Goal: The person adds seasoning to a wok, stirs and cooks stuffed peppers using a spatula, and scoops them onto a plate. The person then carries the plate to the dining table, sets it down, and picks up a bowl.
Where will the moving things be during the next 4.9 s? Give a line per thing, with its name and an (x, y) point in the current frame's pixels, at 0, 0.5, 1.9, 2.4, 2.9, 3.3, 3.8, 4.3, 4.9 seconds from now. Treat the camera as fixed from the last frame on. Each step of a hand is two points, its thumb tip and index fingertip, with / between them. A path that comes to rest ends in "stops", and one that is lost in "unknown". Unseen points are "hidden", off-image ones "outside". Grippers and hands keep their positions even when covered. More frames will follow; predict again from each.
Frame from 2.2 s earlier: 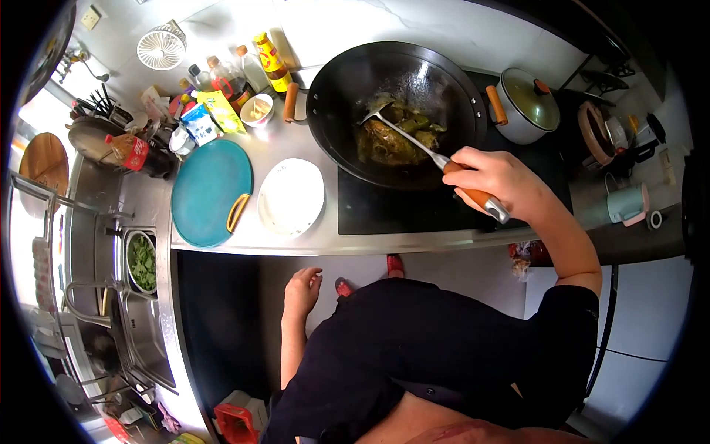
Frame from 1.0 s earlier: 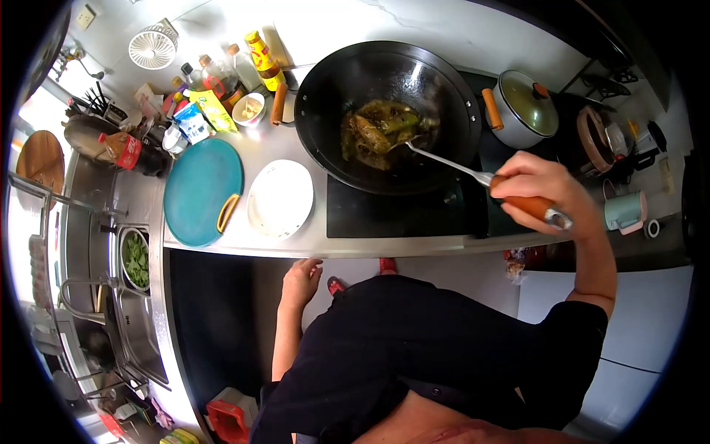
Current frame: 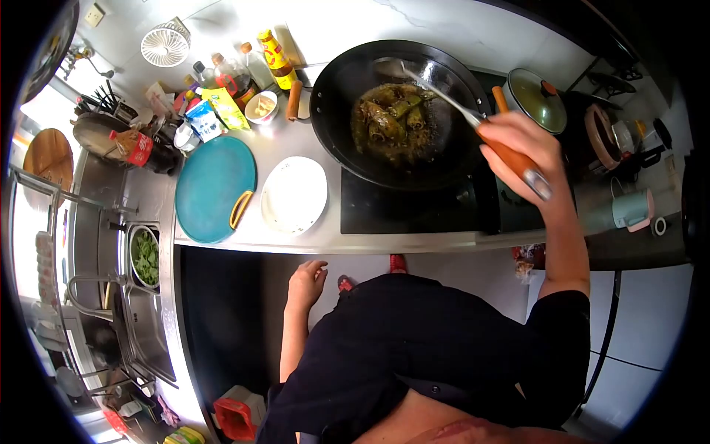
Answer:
metal spatula with wooden handle: (468, 115) (455, 150) (489, 171) (431, 112) (480, 141) (507, 148) (492, 175) (475, 180) (468, 180)
stuffed green peppers: (393, 118) (384, 134) (398, 122) (395, 124) (398, 131) stops
left hand: (325, 271)/(325, 265) (319, 278)/(319, 272) (327, 275)/(328, 268) (320, 285)/(320, 279) (324, 281)/(324, 274) (327, 276)/(328, 269) (345, 285)/(346, 279) (351, 282)/(350, 276) (352, 281)/(352, 273)
right hand: (491, 151)/(488, 132) (464, 179)/(467, 167) (512, 203)/(512, 185) (458, 134)/(451, 119) (499, 160)/(502, 146) (524, 188)/(533, 173) (502, 211)/(512, 199) (481, 225)/(495, 210) (471, 225)/(484, 209)

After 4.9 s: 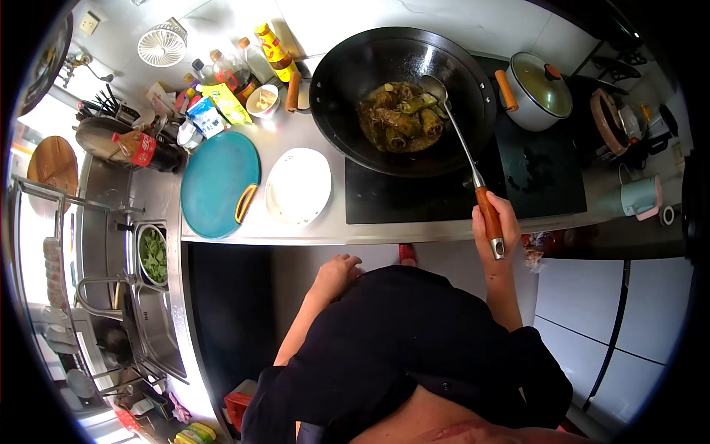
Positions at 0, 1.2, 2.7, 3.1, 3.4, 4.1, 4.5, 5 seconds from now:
metal spatula with wooden handle: (472, 164) (469, 163) (457, 155) (493, 105) (470, 136) (430, 130) (444, 163) (484, 145)
stuffed green peppers: (401, 115) (401, 115) (395, 97) (397, 109) (394, 111) (396, 115) (404, 112) (424, 108)
left hand: (358, 271)/(358, 263) (358, 272)/(359, 264) (360, 272)/(360, 264) (357, 273)/(358, 265) (354, 275)/(355, 268) (369, 271)/(368, 265) (385, 262)/(384, 254) (391, 259)/(391, 250)
right hand: (477, 211)/(490, 194) (475, 213)/(486, 196) (483, 205)/(479, 190) (508, 143)/(512, 127) (485, 163)/(490, 150) (458, 169)/(456, 153) (498, 207)/(492, 201) (542, 190)/(532, 179)

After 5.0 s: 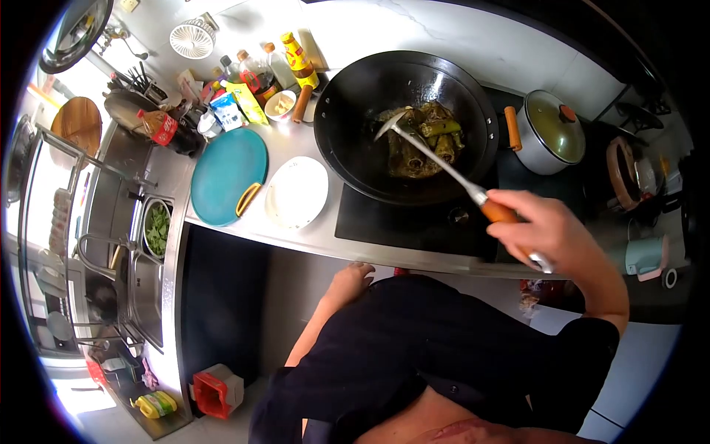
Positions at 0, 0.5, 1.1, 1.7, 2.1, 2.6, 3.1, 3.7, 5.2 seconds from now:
metal spatula with wooden handle: (464, 182) (488, 200) (478, 168) (467, 183) stops
left hand: (370, 278)/(372, 270) (366, 275)/(370, 265) (339, 293)/(340, 287) (297, 341)/(306, 314) (278, 341)/(292, 321) (268, 341)/(284, 325) (270, 343)/(284, 327) (273, 340)/(289, 326) (272, 337)/(286, 324)
right hand: (512, 239)/(501, 225) (534, 253)/(529, 234) (490, 213)/(498, 199) (438, 272)/(449, 255) (382, 315)/(382, 312) (371, 326)/(380, 321) (377, 318)/(385, 316) stops

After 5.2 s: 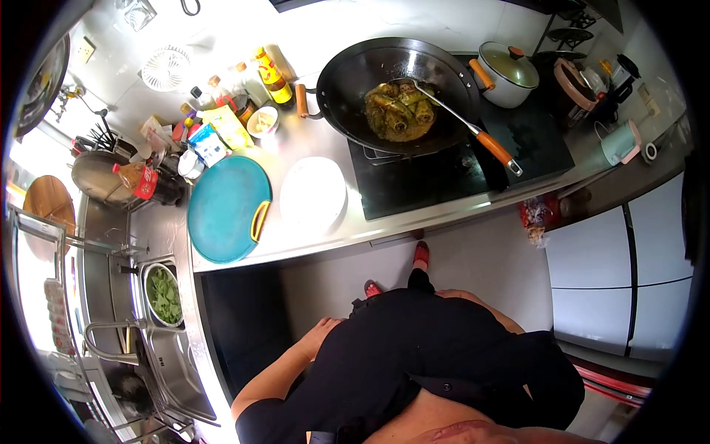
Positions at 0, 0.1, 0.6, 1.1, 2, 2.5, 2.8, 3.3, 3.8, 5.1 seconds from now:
right hand: (426, 292)/(429, 292) (426, 291)/(429, 291) (426, 290)/(429, 290) (425, 292)/(428, 292) (425, 293)/(428, 294) (425, 293)/(428, 295) (425, 294)/(428, 296) (425, 295)/(428, 297) (426, 296)/(428, 298) (464, 247)/(466, 239)

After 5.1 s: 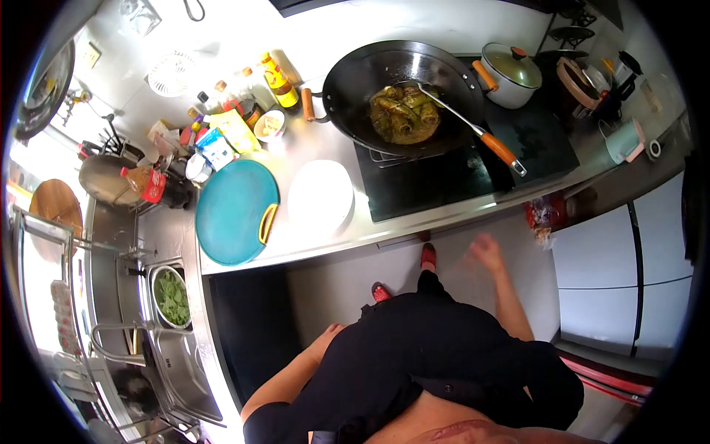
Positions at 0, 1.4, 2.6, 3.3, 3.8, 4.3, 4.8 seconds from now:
metal spatula with wooden handle: (472, 124) (465, 66) (452, 162) (474, 117) (463, 114) (460, 167) (514, 137)
stuffed green peppers: (404, 113) (404, 111) (374, 101) (402, 96) (408, 108) (411, 105) (410, 101)
left hand: (351, 352)/(361, 334) (400, 317)/(400, 299) (344, 324)/(355, 304) (373, 317)/(380, 299) (385, 314)/(388, 298) (385, 310)/(389, 288) (384, 305)/(392, 282)
right hand: (470, 248)/(473, 240) (481, 34)/(481, 40) (434, 179)/(418, 153) (487, 125)/(479, 107) (485, 121)/(478, 105) (514, 176)/(504, 171) (546, 147)/(535, 132)

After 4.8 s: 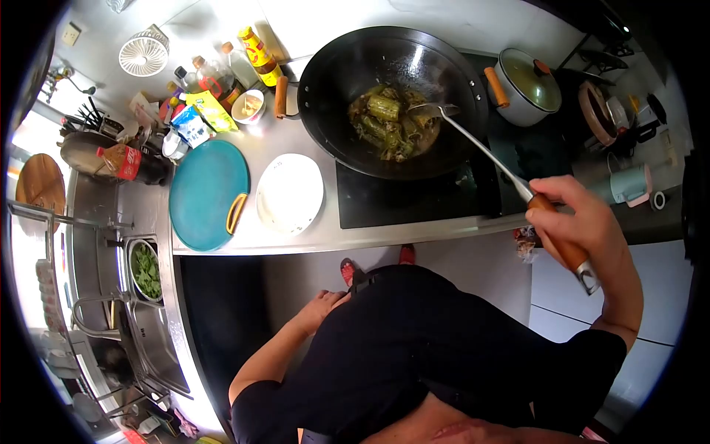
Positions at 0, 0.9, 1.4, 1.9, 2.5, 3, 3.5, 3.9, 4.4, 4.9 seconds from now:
metal spatula with wooden handle: (513, 178) (483, 119) (460, 191) (487, 162) (484, 73) (456, 136) (454, 147) (481, 162) (525, 131) (578, 62)
white plate: (290, 193) (290, 193) (290, 193) (290, 193) (290, 193) (290, 193) (290, 193) (290, 193) (263, 198) (356, 92)
stuffed green peppers: (390, 121) (392, 114) (389, 112) (388, 117) (385, 113) (375, 99) (380, 101) (380, 116) (394, 108) (432, 40)
left hand: (341, 315)/(352, 293) (339, 320)/(348, 300) (338, 321)/(346, 300) (338, 318)/(347, 297) (334, 321)/(344, 301) (327, 327)/(336, 305) (318, 317)/(328, 299) (276, 233)/(271, 233) (259, 245)/(246, 224) (342, 133)/(323, 109)
right hand: (544, 232)/(536, 215) (500, 154)/(496, 137) (490, 224)/(486, 209) (509, 198)/(504, 186) (494, 48)/(502, 54) (495, 136)/(490, 134) (490, 154)/(484, 146) (528, 173)/(518, 164) (586, 146)/(574, 135) (651, 94)/(636, 78)

